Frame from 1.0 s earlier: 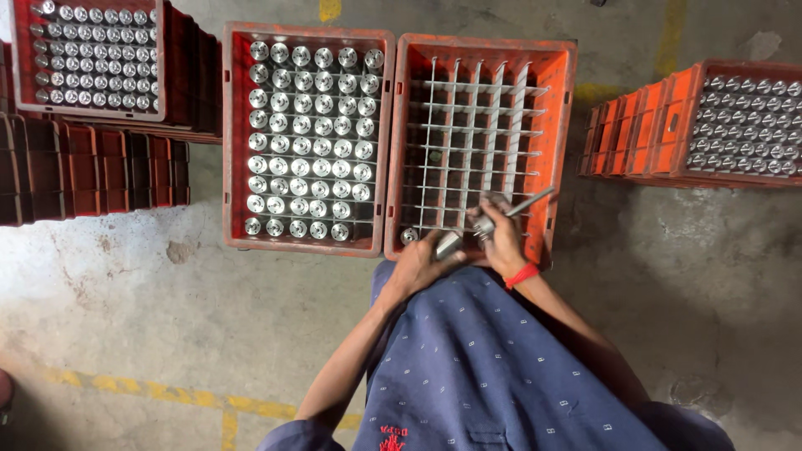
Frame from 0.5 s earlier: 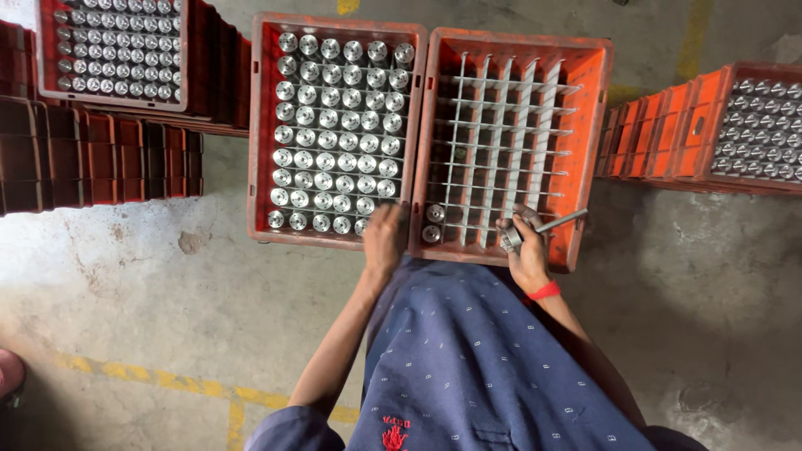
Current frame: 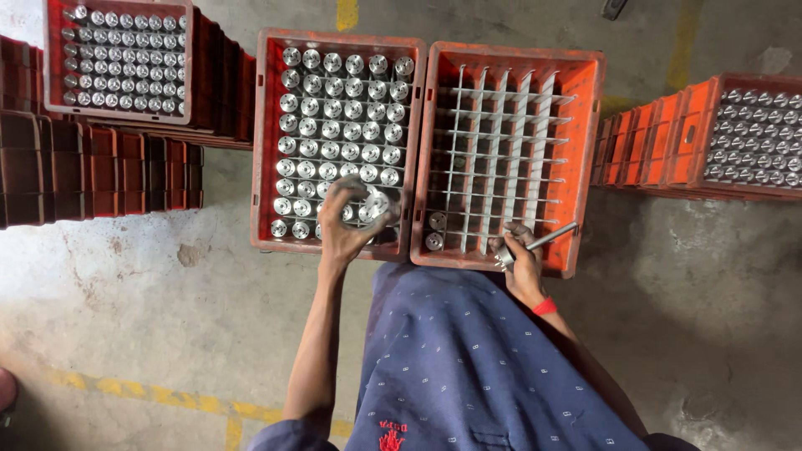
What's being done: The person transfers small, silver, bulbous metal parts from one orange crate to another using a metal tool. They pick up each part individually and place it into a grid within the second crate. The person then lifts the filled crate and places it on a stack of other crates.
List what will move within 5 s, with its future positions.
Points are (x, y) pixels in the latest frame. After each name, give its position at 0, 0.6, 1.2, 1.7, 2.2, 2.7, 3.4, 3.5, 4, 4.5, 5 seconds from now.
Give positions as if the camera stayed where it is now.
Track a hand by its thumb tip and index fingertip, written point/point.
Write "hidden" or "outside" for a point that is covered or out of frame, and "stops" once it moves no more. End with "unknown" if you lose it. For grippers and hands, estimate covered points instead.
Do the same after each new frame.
metal gauge tool with rod handle: (524, 248) (515, 229) (543, 224) (531, 238) (529, 247) (510, 229) (538, 230) (536, 236) (535, 244) (527, 224) (526, 224)
silver metal part: (375, 204) (475, 249) (464, 245) (453, 242) stops
silver metal part: (390, 177) (390, 177) (390, 177) (390, 177) (380, 189) (476, 250) (457, 222) stops
silver metal part: (365, 214) (365, 214) (365, 214) (365, 214) (365, 214) (365, 214) (365, 214) (365, 214) (355, 219) (476, 243) (499, 253)
left hand: (388, 214)/(368, 195) (488, 265)/(481, 247) (443, 257)/(455, 231) (384, 194)/(375, 175) (401, 203)/(387, 179) (486, 266)/(480, 243) (430, 247)/(443, 226) (408, 235)/(413, 222) (366, 226)/(346, 213) (478, 251)/(472, 233) (512, 270)/(493, 246)
right hand: (507, 233)/(505, 224) (494, 212)/(492, 205) (525, 208)/(524, 200) (515, 223)/(514, 214) (511, 233)/(508, 224) (490, 213)/(487, 205) (523, 215)/(521, 207) (520, 222)/(519, 212) (518, 230)/(515, 222) (505, 210)/(502, 201) (508, 215)/(503, 207)

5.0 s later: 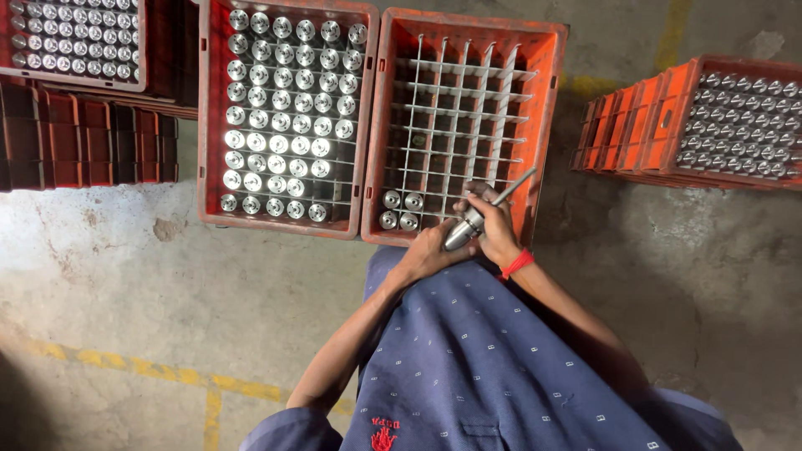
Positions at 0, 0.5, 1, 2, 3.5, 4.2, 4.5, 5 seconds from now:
metal gauge tool with rod handle: (490, 205) (520, 215) (495, 220) (481, 215) (483, 215) (492, 212) (527, 206) (509, 221)
silver metal part: (459, 234) (431, 223) stops
silver metal part: (317, 212) (317, 212) (316, 210) (450, 239) (435, 202) stops
silver metal part: (320, 168) (320, 168) (320, 168) (320, 168) (346, 177) (459, 238) (455, 234) (448, 227)
left hand: (472, 251)/(457, 227) (393, 229)/(401, 217) (333, 219)/(312, 205) (460, 259)/(457, 249) (374, 173)/(373, 179) (474, 254)/(462, 233) (439, 246)/(458, 220) (333, 162)/(316, 149)
right hand: (473, 195)/(468, 187) (503, 200)/(502, 193) (478, 208)/(477, 199) (458, 204)/(453, 198) (465, 204)/(462, 195) (474, 199)/(470, 192) (510, 192)/(509, 184) (493, 207)/(493, 199)

